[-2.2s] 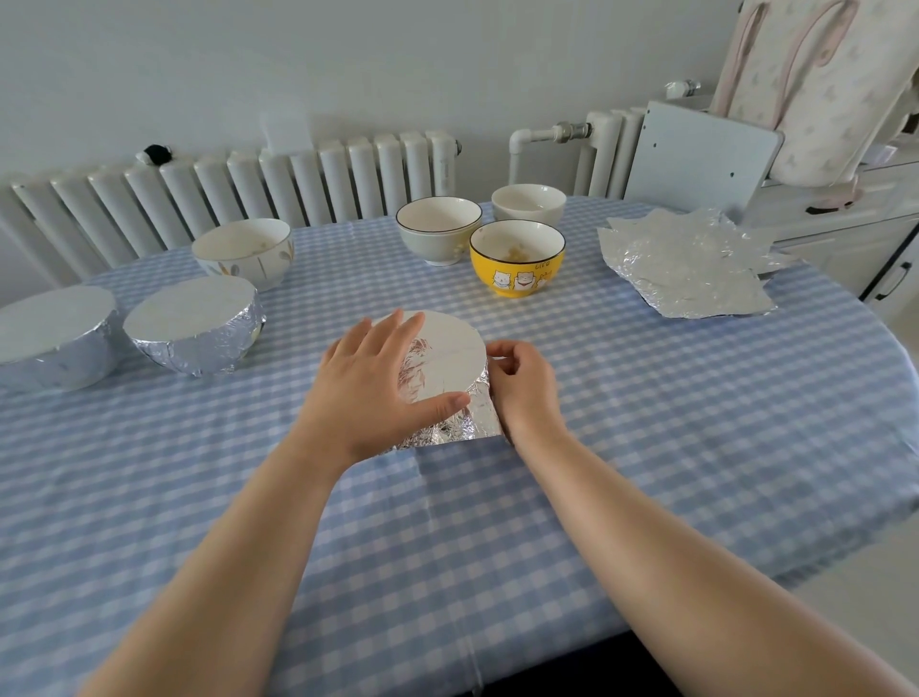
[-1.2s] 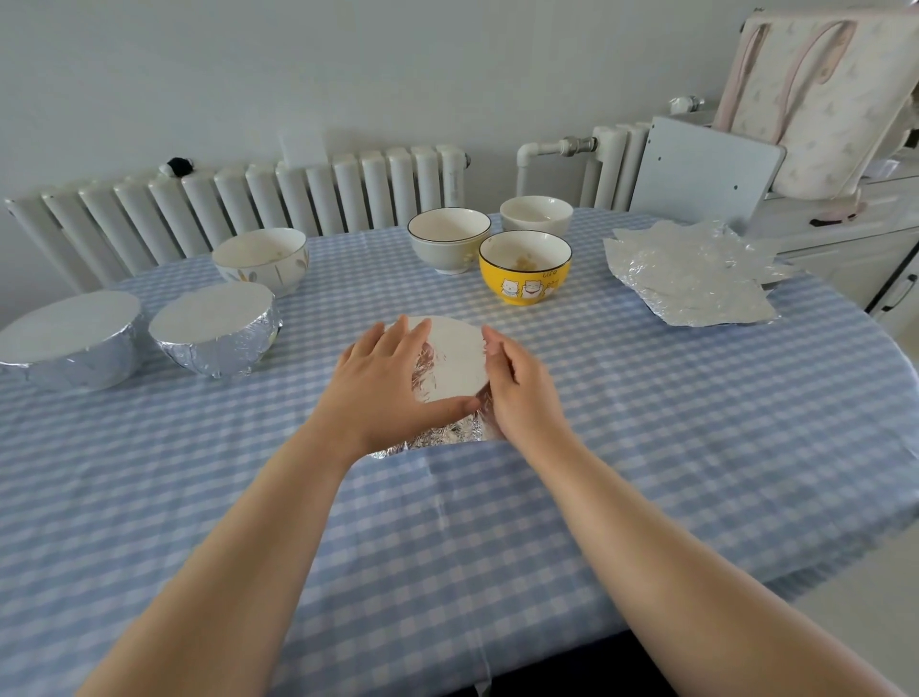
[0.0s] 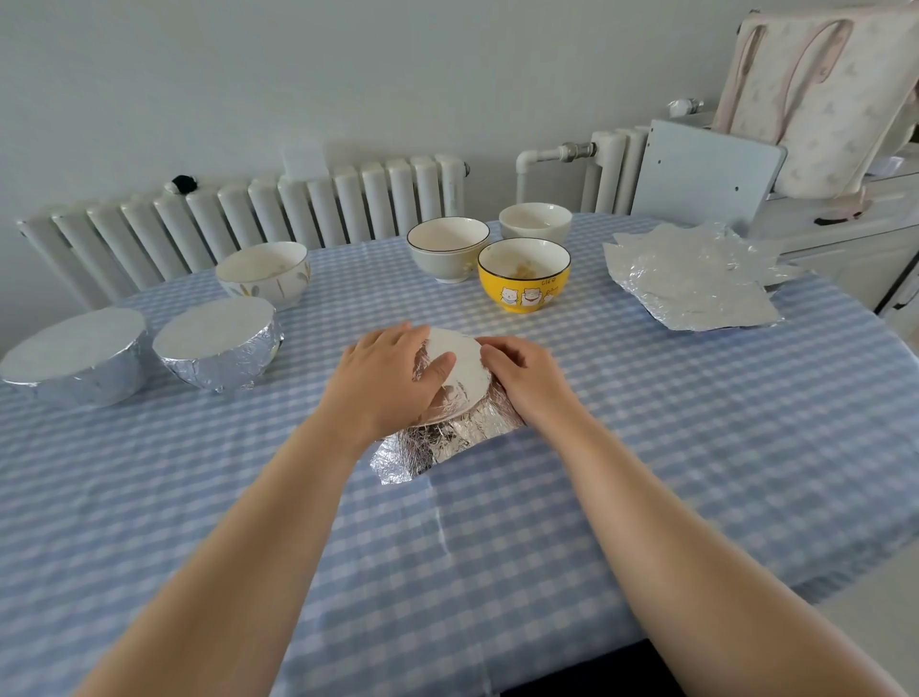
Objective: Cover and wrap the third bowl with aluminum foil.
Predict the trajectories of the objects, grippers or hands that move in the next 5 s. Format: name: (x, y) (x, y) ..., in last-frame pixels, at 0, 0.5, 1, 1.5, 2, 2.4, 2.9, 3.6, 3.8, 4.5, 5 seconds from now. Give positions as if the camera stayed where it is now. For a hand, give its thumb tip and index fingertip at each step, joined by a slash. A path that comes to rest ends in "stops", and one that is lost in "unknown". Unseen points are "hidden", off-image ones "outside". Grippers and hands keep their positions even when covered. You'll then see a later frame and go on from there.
left hand: (447, 355)/(425, 324) (446, 360)/(431, 334) (441, 359)/(431, 344) stops
right hand: (482, 344)/(468, 339) (493, 352)/(483, 368) (497, 357)/(488, 377) (479, 367)/(477, 376) (500, 375)/(498, 364) (503, 355)/(488, 382) (495, 368)/(489, 389) (504, 434)/(482, 389) (477, 428)/(484, 385) (513, 435)/(481, 399) (488, 374)/(499, 417)

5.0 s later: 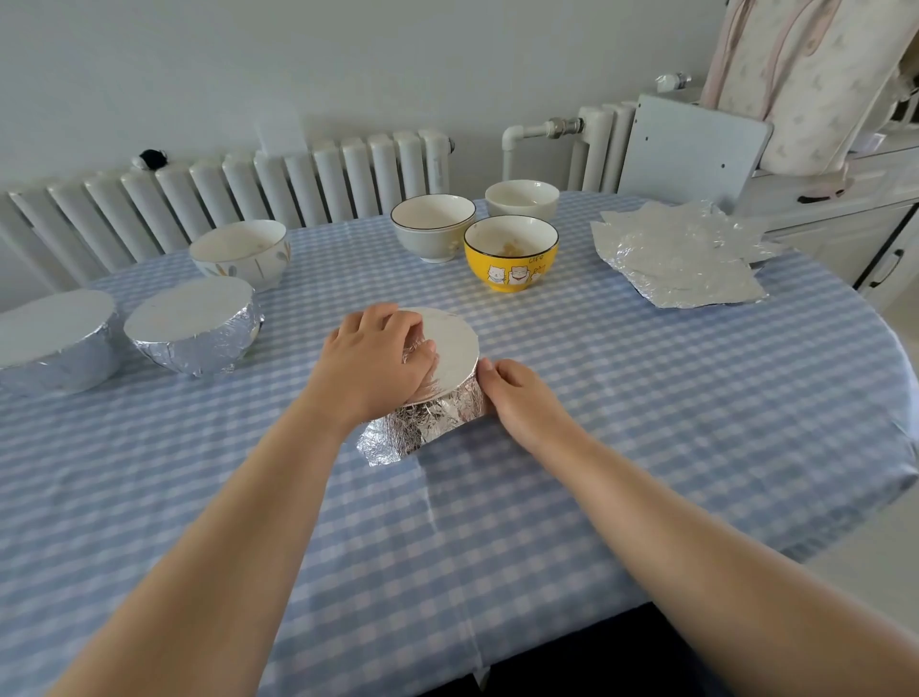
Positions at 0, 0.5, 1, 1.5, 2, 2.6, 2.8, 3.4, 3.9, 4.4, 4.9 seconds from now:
bowl covered with aluminum foil: (422, 375) (421, 373) (400, 370) (397, 370) (394, 369) (395, 370) (395, 371) (415, 372) (424, 371) (431, 375) (429, 377)
left hand: (429, 341)/(419, 329) (426, 340)/(415, 320) (400, 333)/(389, 319) (385, 333)/(377, 313) (383, 331)/(378, 315) (390, 334)/(381, 312) (389, 334)/(378, 314) (423, 339)/(405, 314) (432, 330)/(411, 296) (409, 328)/(376, 308) (476, 362)/(444, 305)
right hand: (478, 354)/(489, 397) (485, 356)/(475, 374) (465, 333)/(454, 362) (446, 348)/(439, 347) (431, 365)/(435, 347) (446, 291)/(442, 364) (440, 309)/(460, 353) (464, 346)/(460, 373) (459, 356)/(470, 356) (473, 321)/(468, 349) (485, 328)/(471, 320)

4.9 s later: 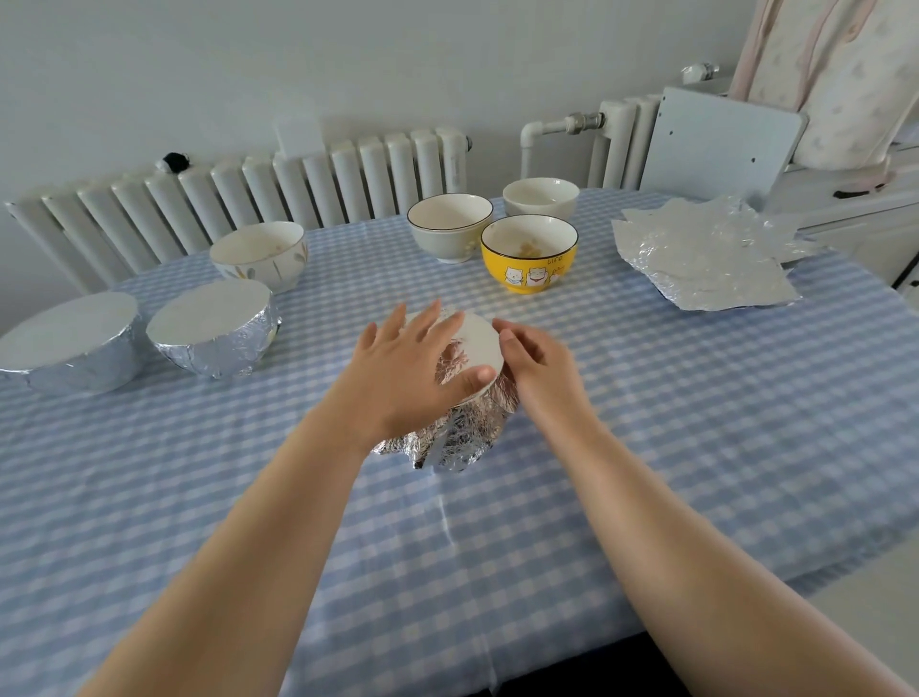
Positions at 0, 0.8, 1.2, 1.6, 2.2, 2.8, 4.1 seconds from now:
left hand: (492, 367)/(460, 307) (487, 393)/(447, 312) (483, 390)/(438, 301) (485, 393)/(435, 293) (502, 404)/(428, 285) (468, 367)/(425, 305) (469, 379)/(425, 317)
right hand: (502, 331)/(487, 322) (498, 336)/(500, 365) (494, 337)/(493, 366) (486, 353)/(489, 356) (482, 346)/(486, 328) (483, 328)/(471, 334) (478, 354)/(487, 350)

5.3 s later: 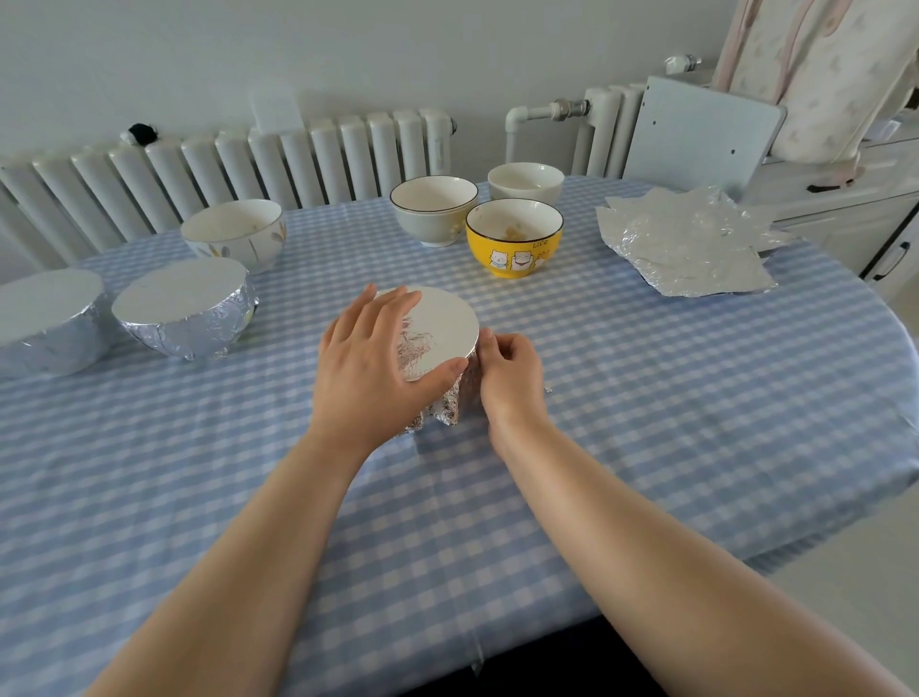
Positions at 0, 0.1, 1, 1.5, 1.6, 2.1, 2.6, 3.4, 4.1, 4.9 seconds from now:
bowl covered with aluminum foil: (421, 354) (421, 353) (401, 355) (404, 357) (405, 356) (399, 356) (397, 354) (393, 352) (405, 353) (406, 354)
left hand: (457, 355)/(411, 297) (458, 355)/(410, 297) (465, 357)/(422, 316) (429, 344)/(406, 294) (438, 357)/(408, 298) (445, 376)/(389, 286) (439, 374)/(383, 284) (433, 371)/(373, 281) (463, 366)/(396, 274) (470, 357)/(392, 280)
right hand: (487, 328)/(477, 344) (484, 332)/(478, 341) (443, 318)/(440, 318) (448, 307)/(440, 331) (454, 298)/(441, 335) (461, 298)/(440, 322) (450, 302)/(449, 332) (444, 324)/(445, 322) (475, 307)/(444, 330) (475, 313)/(454, 332)

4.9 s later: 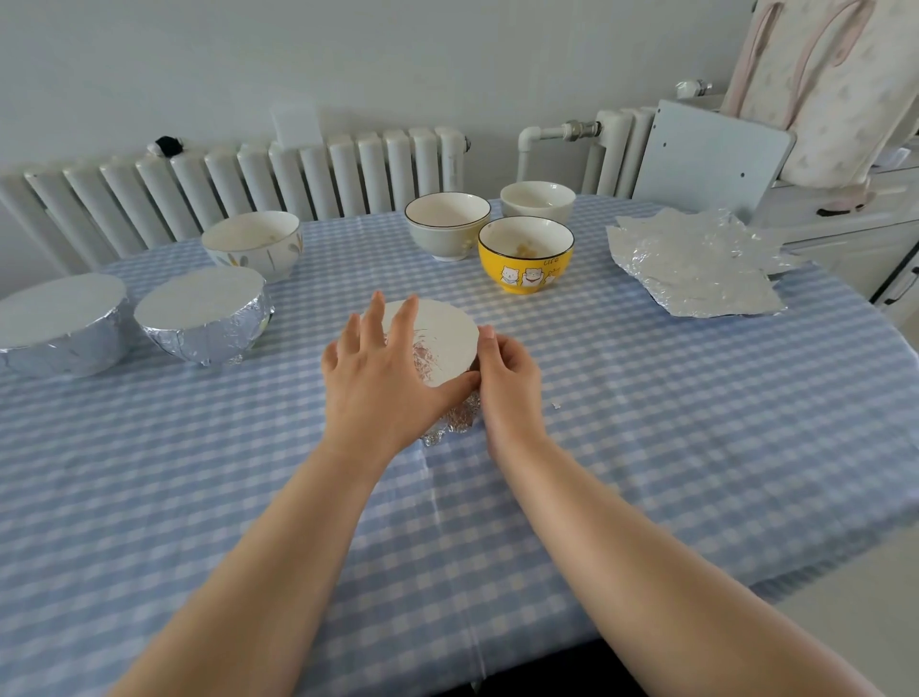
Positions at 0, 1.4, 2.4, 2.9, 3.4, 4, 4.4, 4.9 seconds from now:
bowl covered with aluminum foil: (418, 365) (398, 357) (418, 361) (415, 364) (405, 359) (402, 359) (408, 360) (411, 360)
left hand: (480, 371)/(406, 293) (442, 349)/(366, 297) (449, 367)/(403, 295) (457, 365)/(390, 304) (443, 362)/(374, 308) (439, 359)/(371, 308) (445, 354)/(377, 307) (469, 361)/(392, 304)
right hand: (486, 327)/(464, 345) (439, 351)/(447, 334) (471, 329)/(469, 325) (495, 322)/(453, 336) (461, 326)/(460, 349) (451, 364)/(449, 340) (490, 375)/(459, 350) (473, 334)/(468, 345)

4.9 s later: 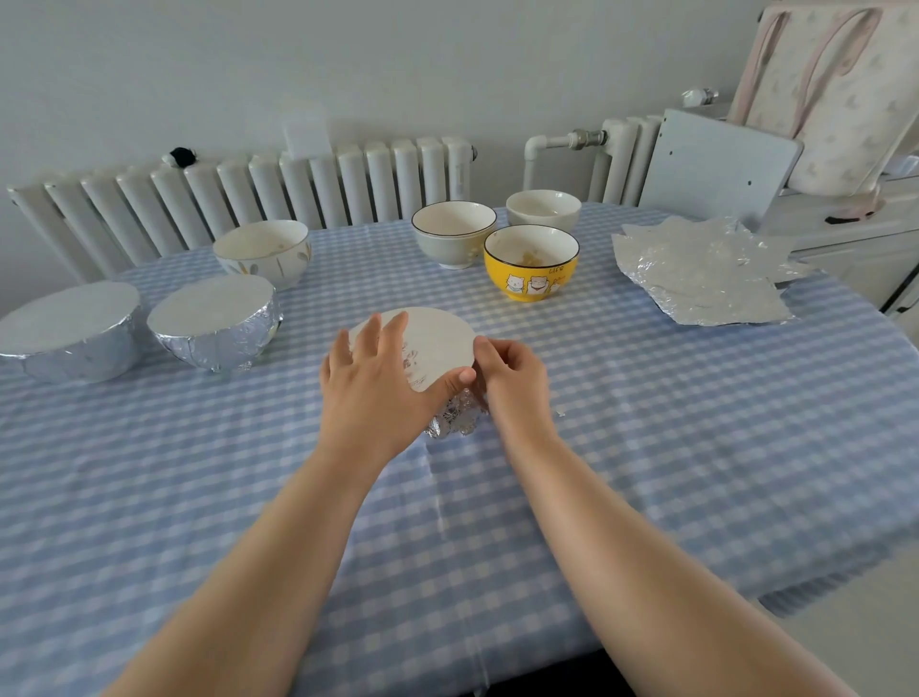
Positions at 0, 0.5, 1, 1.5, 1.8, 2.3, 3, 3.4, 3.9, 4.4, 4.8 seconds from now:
bowl covered with aluminum foil: (416, 368) (416, 369) (417, 370) (416, 367) (409, 362) (411, 361) (392, 357) (391, 357) (384, 352) stops
left hand: (474, 369)/(398, 313) (465, 397)/(420, 310) (466, 386)/(422, 309) (468, 386)/(418, 307) (478, 366)/(414, 309) (464, 377)/(397, 305) (430, 367)/(365, 303) (426, 363)/(364, 304) (406, 354)/(353, 306) (427, 353)/(362, 301) (418, 346)/(357, 300)
right hand: (478, 342)/(473, 353) (474, 336)/(467, 363) (478, 354)/(469, 357) (495, 379)/(497, 355) (497, 337)/(469, 346) (469, 332)/(460, 348) (453, 323)/(447, 343) (449, 335)/(457, 332) (437, 368)/(433, 346) (444, 322)/(439, 329) (433, 322)/(430, 328)

